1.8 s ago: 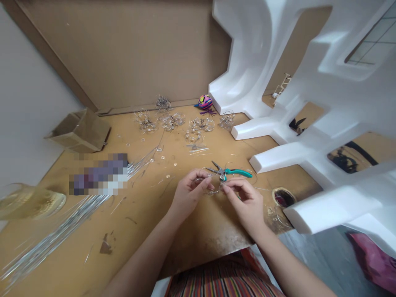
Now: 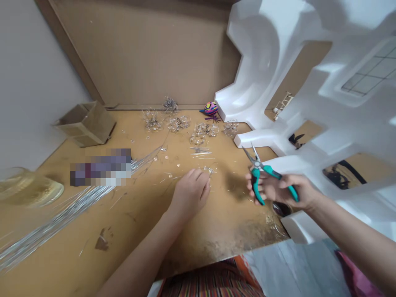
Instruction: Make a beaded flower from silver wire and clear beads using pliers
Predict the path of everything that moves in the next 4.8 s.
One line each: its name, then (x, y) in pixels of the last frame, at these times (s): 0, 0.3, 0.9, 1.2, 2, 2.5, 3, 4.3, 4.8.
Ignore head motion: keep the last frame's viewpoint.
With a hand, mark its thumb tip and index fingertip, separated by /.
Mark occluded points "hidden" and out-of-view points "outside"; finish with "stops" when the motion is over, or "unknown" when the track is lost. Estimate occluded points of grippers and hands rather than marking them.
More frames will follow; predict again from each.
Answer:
teal-handled needle-nose pliers: (262, 172) (260, 193) (255, 195) (255, 196) (271, 195) (257, 207) (253, 203) (250, 200) (244, 191)
silver wire ring with clear beads: (210, 174) (218, 185) (221, 190) (221, 191) (218, 189) (219, 194) (221, 195) (218, 194) (215, 190)
left hand: (207, 181)/(208, 186) (216, 187)/(215, 192) (219, 191)/(218, 196) (219, 192)/(217, 197) (213, 189)/(211, 196) (216, 192)/(214, 198) (216, 193)/(214, 199) (216, 190)/(212, 198) (215, 186)/(212, 194)
right hand: (271, 187)/(247, 179) (272, 208)/(253, 207) (272, 209)/(252, 212) (272, 209)/(252, 215) (294, 214)/(269, 225) (276, 218)/(256, 234) (268, 212)/(252, 228) (262, 214)/(260, 213) (254, 202)/(245, 189)

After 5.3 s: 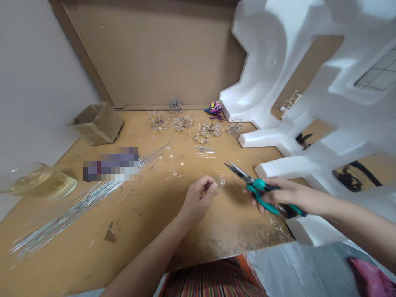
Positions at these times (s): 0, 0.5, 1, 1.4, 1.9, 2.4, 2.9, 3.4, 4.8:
teal-handled needle-nose pliers: (257, 186) (238, 184) (241, 182) stops
left hand: (217, 185)/(216, 192) (219, 184)/(219, 190) (216, 181)/(218, 188) (218, 184)/(221, 185) (218, 184)/(215, 185) (216, 183)/(213, 181) (216, 182)/(212, 180) (215, 182)/(212, 180) (222, 190)/(221, 185)
right hand: (263, 198)/(249, 197) (239, 189)/(237, 178) (224, 190)/(219, 187) (228, 188)/(222, 187) (233, 189)/(226, 189) (231, 194)/(224, 190) (233, 197)/(225, 191) (236, 204)/(227, 197) (233, 194)/(226, 189)

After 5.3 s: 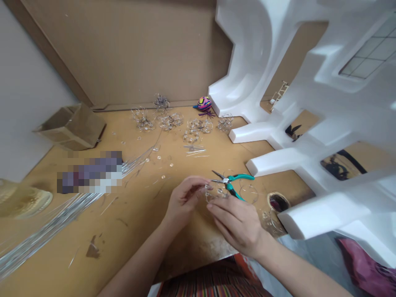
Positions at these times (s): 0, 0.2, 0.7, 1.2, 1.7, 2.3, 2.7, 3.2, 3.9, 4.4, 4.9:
silver wire ring with clear beads: (214, 192) (211, 193) (214, 195) (215, 193) (215, 191) (216, 199) (214, 201) (216, 205) (215, 205) (212, 200) (212, 204)
left hand: (205, 189)/(211, 186) (200, 191)/(208, 187) (199, 203)/(215, 198) (200, 200)/(213, 195) (204, 195)/(213, 191) (212, 193)/(211, 198) (208, 191)/(209, 199) (209, 191)/(210, 199) (208, 190)/(210, 198) (211, 187)/(211, 191) (211, 192)/(206, 192)
right hand: (217, 214)/(208, 209) (216, 220)/(206, 214) (224, 213)/(215, 206) (223, 212)/(214, 204) (222, 210)/(214, 205) (227, 193)/(224, 189) (224, 196)/(220, 186) (223, 189)/(220, 192) (223, 189)/(219, 187) (221, 193)/(216, 194) (220, 195)/(216, 198)

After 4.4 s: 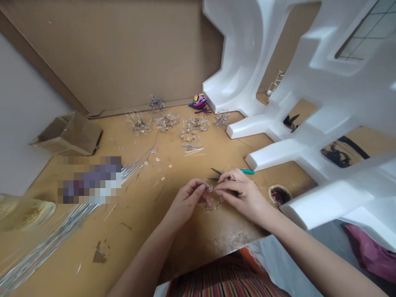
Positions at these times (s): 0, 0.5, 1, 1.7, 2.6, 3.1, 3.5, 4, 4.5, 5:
teal-handled needle-nose pliers: (229, 177) (229, 177) (229, 177) (229, 177) (230, 179) (246, 201) (231, 210) (232, 205) (269, 189) (242, 209)
silver wire ring with clear beads: (212, 198) (211, 202) (211, 200) (212, 195) (207, 192) (205, 188) stops
left hand: (209, 185)/(210, 189) (209, 190)/(205, 191) (206, 190)/(204, 191) (209, 190)/(209, 191) (204, 191)/(208, 190) (200, 188)/(206, 188) stops
right hand: (220, 191)/(215, 192) (219, 193)/(215, 197) (220, 189)/(215, 192) (224, 194)/(216, 192) (239, 191)/(233, 175) (266, 214)/(247, 215) (254, 225)/(235, 228) (254, 221)/(231, 223) (279, 216)/(258, 213) (258, 227)/(247, 230)

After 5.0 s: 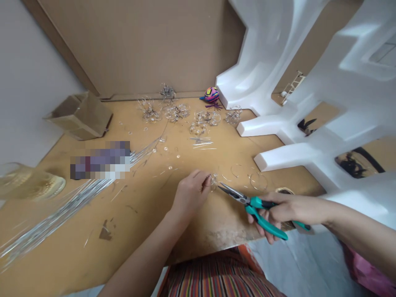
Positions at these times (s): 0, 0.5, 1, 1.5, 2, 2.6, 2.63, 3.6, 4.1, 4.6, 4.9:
teal-handled needle-nose pliers: (254, 205) (241, 198) (242, 197) (241, 196) (241, 196) (243, 196) (245, 197) (241, 199) stops
left hand: (207, 179)/(211, 181) (208, 180)/(212, 181) (209, 181)/(211, 181) (210, 182)/(212, 182) (210, 183)/(213, 183) (210, 183)/(213, 185) (210, 183)/(213, 185) (209, 183)/(211, 186) (210, 185)/(210, 190) stops
right hand: (268, 225)/(254, 227) (254, 213)/(239, 214) (256, 211)/(243, 220) (256, 212)/(243, 218) (256, 211)/(245, 218) (257, 211)/(248, 219) (259, 211)/(249, 220) (254, 214)/(244, 220) (250, 216)/(240, 219) (251, 215)/(252, 225) (251, 216)/(252, 224)

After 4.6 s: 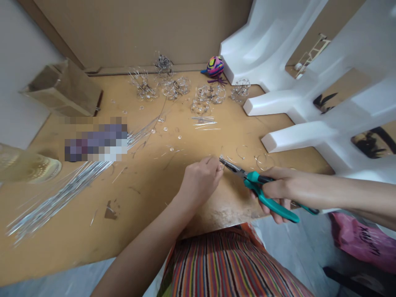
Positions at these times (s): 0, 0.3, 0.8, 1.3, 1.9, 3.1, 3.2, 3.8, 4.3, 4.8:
teal-handled needle-nose pliers: (251, 180) (252, 181) (253, 181) (254, 181) (256, 175) (232, 161) (234, 159) (236, 151) stops
silver wire ring with clear beads: (222, 163) (223, 163) (223, 164) (222, 162) (221, 160) (203, 149) (203, 146) (214, 139) (207, 136) (204, 145)
left hand: (215, 167)/(215, 171) (216, 166)/(216, 170) (216, 166)/(216, 171) (216, 165)/(216, 169) (216, 157)/(217, 157) (197, 143)/(201, 143) (193, 142)/(198, 141) (210, 157)/(214, 136) (208, 159)/(220, 143) (179, 140)/(177, 128)
right hand: (262, 196)/(262, 205) (262, 196)/(262, 205) (262, 196)/(262, 202) (262, 196)/(261, 200) (263, 186)/(258, 175) (231, 168)/(234, 156) (232, 167)/(235, 156) (231, 139)/(219, 149) (217, 129)/(211, 138) (218, 132)/(213, 138)

